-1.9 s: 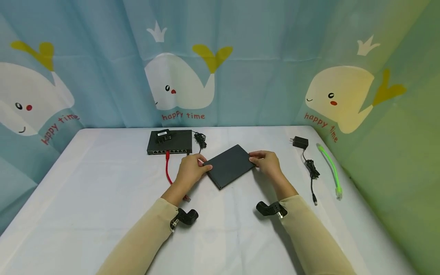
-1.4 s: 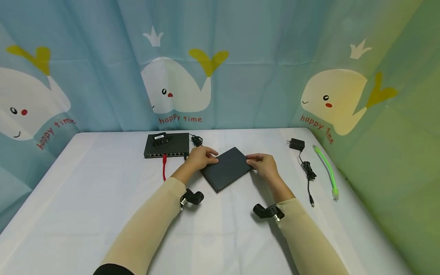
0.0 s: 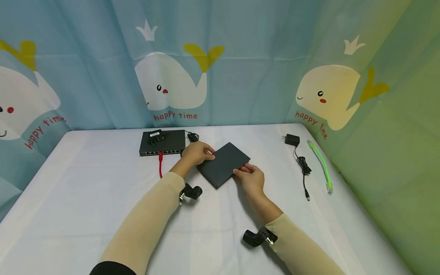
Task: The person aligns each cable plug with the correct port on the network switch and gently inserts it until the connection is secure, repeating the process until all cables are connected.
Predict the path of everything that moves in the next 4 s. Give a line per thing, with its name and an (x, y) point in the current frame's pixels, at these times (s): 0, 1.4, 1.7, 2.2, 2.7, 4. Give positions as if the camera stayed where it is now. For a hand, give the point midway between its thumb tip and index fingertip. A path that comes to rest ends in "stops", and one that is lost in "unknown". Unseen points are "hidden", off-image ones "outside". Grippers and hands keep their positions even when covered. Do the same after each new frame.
plain black network switch: (223, 165) (227, 160) (228, 161) (228, 161) (228, 161) (231, 158)
left hand: (223, 154) (224, 161) (224, 158) (225, 143) stops
right hand: (247, 168) (249, 165) (249, 168) (250, 169) (251, 167) (257, 167)

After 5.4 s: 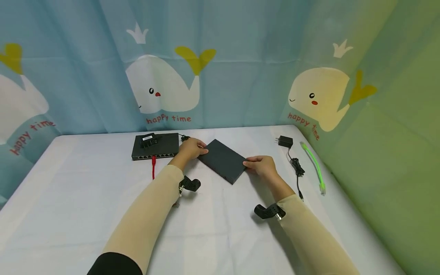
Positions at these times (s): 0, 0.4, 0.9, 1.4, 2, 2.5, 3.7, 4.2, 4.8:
right hand: (253, 161) (254, 153) (253, 147) (253, 147) (255, 158) (256, 155) (306, 187) (304, 190) (292, 185)

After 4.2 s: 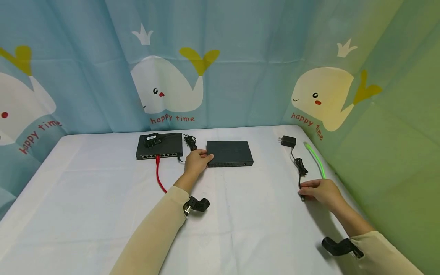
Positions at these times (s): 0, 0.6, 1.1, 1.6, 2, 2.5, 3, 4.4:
black power adapter with cord: (296, 160) (294, 160) (291, 160) (287, 159) (287, 158) (286, 155) (287, 148) (285, 150)
right hand: (307, 190) (295, 184) (287, 181) (276, 177) (275, 173) (273, 172) (270, 175) (261, 170)

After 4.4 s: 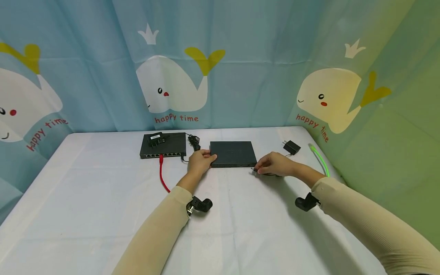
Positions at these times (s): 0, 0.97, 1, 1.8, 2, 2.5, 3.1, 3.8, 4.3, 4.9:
black power adapter with cord: (289, 152) (283, 162) (283, 162) (282, 162) (282, 162) (282, 162) (282, 163) (281, 163) (282, 163) (284, 160)

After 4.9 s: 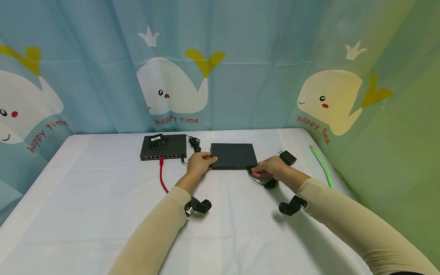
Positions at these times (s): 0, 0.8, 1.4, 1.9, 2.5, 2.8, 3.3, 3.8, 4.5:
black power adapter with cord: (285, 162) (276, 173) (276, 173) (278, 170) (277, 170) (275, 170) (271, 169) (267, 167) (267, 166)
right hand: (262, 167) (281, 152) (301, 151) (305, 153) (295, 158) (293, 157) (285, 152) (277, 149) (279, 149)

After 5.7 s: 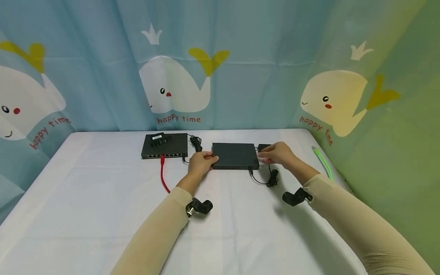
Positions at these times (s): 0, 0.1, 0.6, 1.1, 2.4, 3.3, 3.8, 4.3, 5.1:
plain black network switch: (235, 156) (235, 156) (235, 156) (235, 165) (233, 168) (227, 172) stops
left hand: (225, 155) (224, 155) (225, 157) (223, 164) (228, 158) (220, 170) stops
right hand: (269, 153) (266, 156) (264, 159) (265, 167) (263, 167) (254, 159) (258, 156) (252, 173) (249, 171)

